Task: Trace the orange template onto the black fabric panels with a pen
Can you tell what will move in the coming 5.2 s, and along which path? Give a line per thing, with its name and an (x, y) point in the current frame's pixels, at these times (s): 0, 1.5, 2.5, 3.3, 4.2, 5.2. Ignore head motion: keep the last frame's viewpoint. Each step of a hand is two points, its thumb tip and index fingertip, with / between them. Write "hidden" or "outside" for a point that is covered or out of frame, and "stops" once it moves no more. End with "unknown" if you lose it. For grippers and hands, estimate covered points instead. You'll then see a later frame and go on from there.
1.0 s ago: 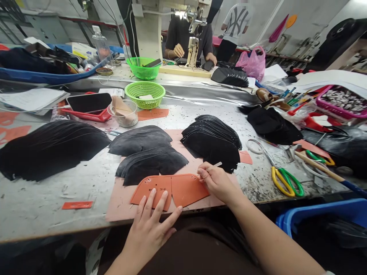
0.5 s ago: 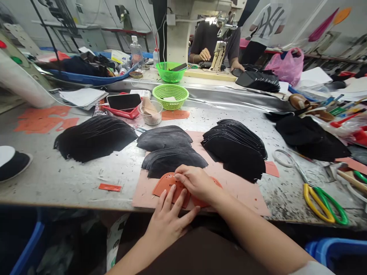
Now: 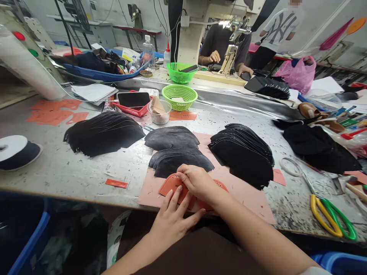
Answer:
orange template: (187, 193) (243, 158) (186, 187) stops
white marking pen: hidden (290, 185) (230, 201) (226, 183) (229, 171) hidden
black fabric panel: hidden (234, 158) (242, 160) stops
left hand: (195, 219)/(207, 209) (186, 184)/(188, 166) (199, 226)/(202, 203) (198, 226)/(201, 203) (198, 223)/(200, 202) (195, 228)/(200, 205)
right hand: (179, 173)/(178, 179) (277, 166)/(272, 166) (218, 198)/(216, 195) (229, 180)/(219, 180) (218, 169)/(215, 177) (171, 174)/(170, 180)

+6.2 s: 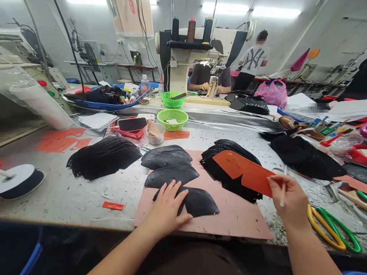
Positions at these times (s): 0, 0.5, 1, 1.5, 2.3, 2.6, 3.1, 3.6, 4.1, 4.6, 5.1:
orange template: (243, 170) (189, 201) (188, 202) (187, 202) (187, 202) (187, 202) (187, 202) (187, 202) (224, 168) (190, 199) (190, 200)
white marking pen: (284, 188) (220, 199) (226, 218) (235, 208) (223, 183) (220, 186) (213, 191) (207, 195) (255, 175) (213, 193) (226, 212)
black fabric panel: (231, 179) (235, 172) (235, 172) (235, 172) (235, 172) (235, 172) (235, 172) (235, 172) hidden hidden hidden
black fabric panel: (188, 200) (189, 213) hidden hidden hidden hidden hidden hidden (222, 181) (234, 172) (234, 172)
black fabric panel: hidden hidden hidden hidden hidden hidden hidden (172, 176) (174, 173) (191, 215) hidden
left hand: (187, 212)/(187, 190) (196, 245)/(197, 215) (197, 245)/(196, 215) (197, 244)/(196, 215) (196, 240)/(195, 213) (196, 243)/(195, 213) (195, 247)/(195, 215) (194, 245)/(195, 216) (169, 185)/(164, 169) (192, 239)/(195, 212) (197, 246)/(199, 218)
right hand: (265, 176)/(268, 178) (211, 200)/(209, 196) (214, 214)/(213, 212) (222, 200)/(214, 198) (212, 183)/(212, 190) (193, 181)/(193, 188) (170, 186)/(169, 191) (198, 189)/(197, 190) (240, 174)/(243, 177) (206, 191)/(206, 190) (216, 216)/(213, 208)

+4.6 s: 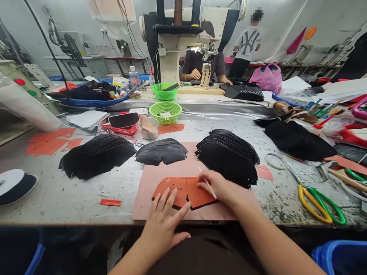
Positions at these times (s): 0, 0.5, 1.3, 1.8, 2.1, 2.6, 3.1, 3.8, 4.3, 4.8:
orange template: (186, 191) (186, 192) (184, 193) (184, 193) (184, 193) (184, 193) (184, 193) (184, 193) (187, 199) (229, 156)
white marking pen: (208, 183) (221, 201) (232, 180) (226, 177) (223, 173) (218, 178) hidden hidden (200, 187) (249, 160)
black fabric panel: (186, 206) hidden hidden hidden hidden hidden hidden hidden hidden (223, 168)
left hand: (188, 229)/(190, 203) (194, 234)/(195, 208) (189, 223)/(195, 204) (193, 224)/(195, 204) (193, 224)/(194, 204) (193, 233)/(195, 210) (192, 235)/(195, 210) (192, 234)/(194, 209) (183, 217)/(184, 190) (164, 154)/(158, 144)
right hand: (201, 182)/(201, 181) (211, 205)/(208, 198) (230, 178)/(221, 176) (213, 176)/(212, 183) (211, 173)/(209, 179) (204, 177)/(203, 184) (171, 180)/(170, 185) (162, 181)/(163, 187) (194, 193)/(193, 188) (237, 158)/(240, 160)

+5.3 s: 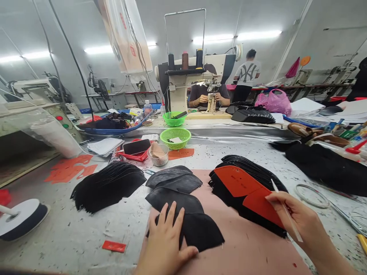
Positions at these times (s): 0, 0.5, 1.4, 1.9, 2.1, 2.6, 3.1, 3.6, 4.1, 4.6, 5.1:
orange template: (248, 192) (197, 231) (200, 237) (199, 238) (199, 238) (199, 238) (199, 238) (199, 238) (203, 227) (230, 194) (209, 242)
white marking pen: (287, 210) (219, 224) (248, 260) (242, 228) (247, 220) (234, 206) (234, 213) (235, 221) (235, 230) (268, 201) (228, 228)
black fabric panel: (189, 228) (203, 254) hidden hidden hidden hidden hidden hidden (200, 251) (252, 198) (252, 198)
black fabric panel: (175, 199) (175, 199) (175, 199) (175, 199) (175, 199) (175, 199) (175, 199) (175, 199) (177, 196) (197, 215) (206, 220)
left hand: (192, 247)/(183, 210) outside/(189, 241) outside/(200, 255) outside/(216, 261) outside/(215, 260) outside/(216, 261) outside/(217, 264) outside/(216, 265) (170, 206)/(168, 190) (171, 231)/(175, 222) (183, 251)/(188, 237)
right hand: (271, 200)/(267, 201) (214, 221)/(208, 222) (232, 256)/(228, 247) (242, 224)/(236, 227) (231, 219)/(230, 228) (221, 211)/(221, 220) (177, 219)/(177, 227) (183, 221)/(182, 229) (226, 226)/(233, 230) (252, 199)/(253, 198) (223, 232)/(220, 227)

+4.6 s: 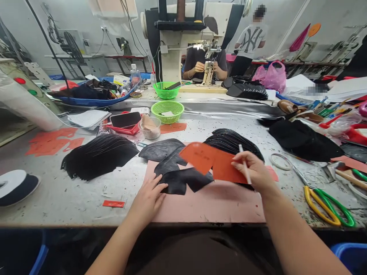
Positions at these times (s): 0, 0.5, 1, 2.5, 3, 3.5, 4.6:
orange template: (214, 162) (193, 198) (192, 195) (190, 197) (190, 197) (193, 196) (186, 186)
white marking pen: (245, 164) (210, 187) (228, 206) (207, 169) (209, 181) (210, 192) (208, 184)
black fabric panel: (185, 180) (192, 182) hidden hidden hidden hidden (233, 164)
black fabric panel: (169, 163) (169, 163) (169, 163) (169, 163) (169, 163) (169, 163) (180, 203)
left hand: (161, 192)/(165, 186) (172, 205)/(176, 195) (174, 205)/(175, 197) (196, 233)/(204, 207) (201, 236)/(205, 209) (194, 223)/(196, 197) (176, 216)/(179, 206)
right hand: (232, 164)/(233, 163) (205, 190)/(203, 187) (217, 203)/(216, 202) (193, 173)/(193, 179) (168, 182)/(170, 188) (202, 193)/(203, 188) (202, 179)/(199, 180)

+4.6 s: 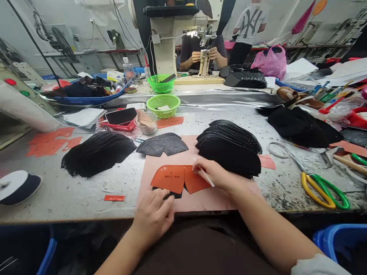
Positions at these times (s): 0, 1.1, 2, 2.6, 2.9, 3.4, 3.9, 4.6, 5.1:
orange template: (184, 178) (184, 185) (182, 187) (182, 187) (182, 187) (182, 187) (183, 184) (224, 148) (196, 142)
white marking pen: (204, 175) (216, 193) (214, 165) (210, 160) (209, 164) (206, 172) (204, 180) (259, 163) (228, 150)
black fabric panel: (175, 194) hidden hidden hidden hidden hidden hidden (219, 153) (236, 133)
black fabric panel: (163, 144) (163, 144) (163, 144) (163, 144) (163, 144) (163, 144) (163, 144) (163, 165) hidden
left hand: (173, 206)/(176, 197) (190, 221)/(193, 200) (188, 217)/(192, 198) (188, 218)/(192, 199) (189, 217)/(192, 199) (187, 215)/(192, 198) (174, 193)/(176, 173) (169, 175)/(168, 161) unknown
right hand: (198, 171)/(195, 172) (205, 191)/(205, 189) (204, 166)/(204, 173) (199, 165)/(201, 171) (167, 173)/(166, 178) (159, 177)/(159, 181) (198, 185)/(199, 179) (248, 151)/(247, 153) (213, 151)/(217, 150)

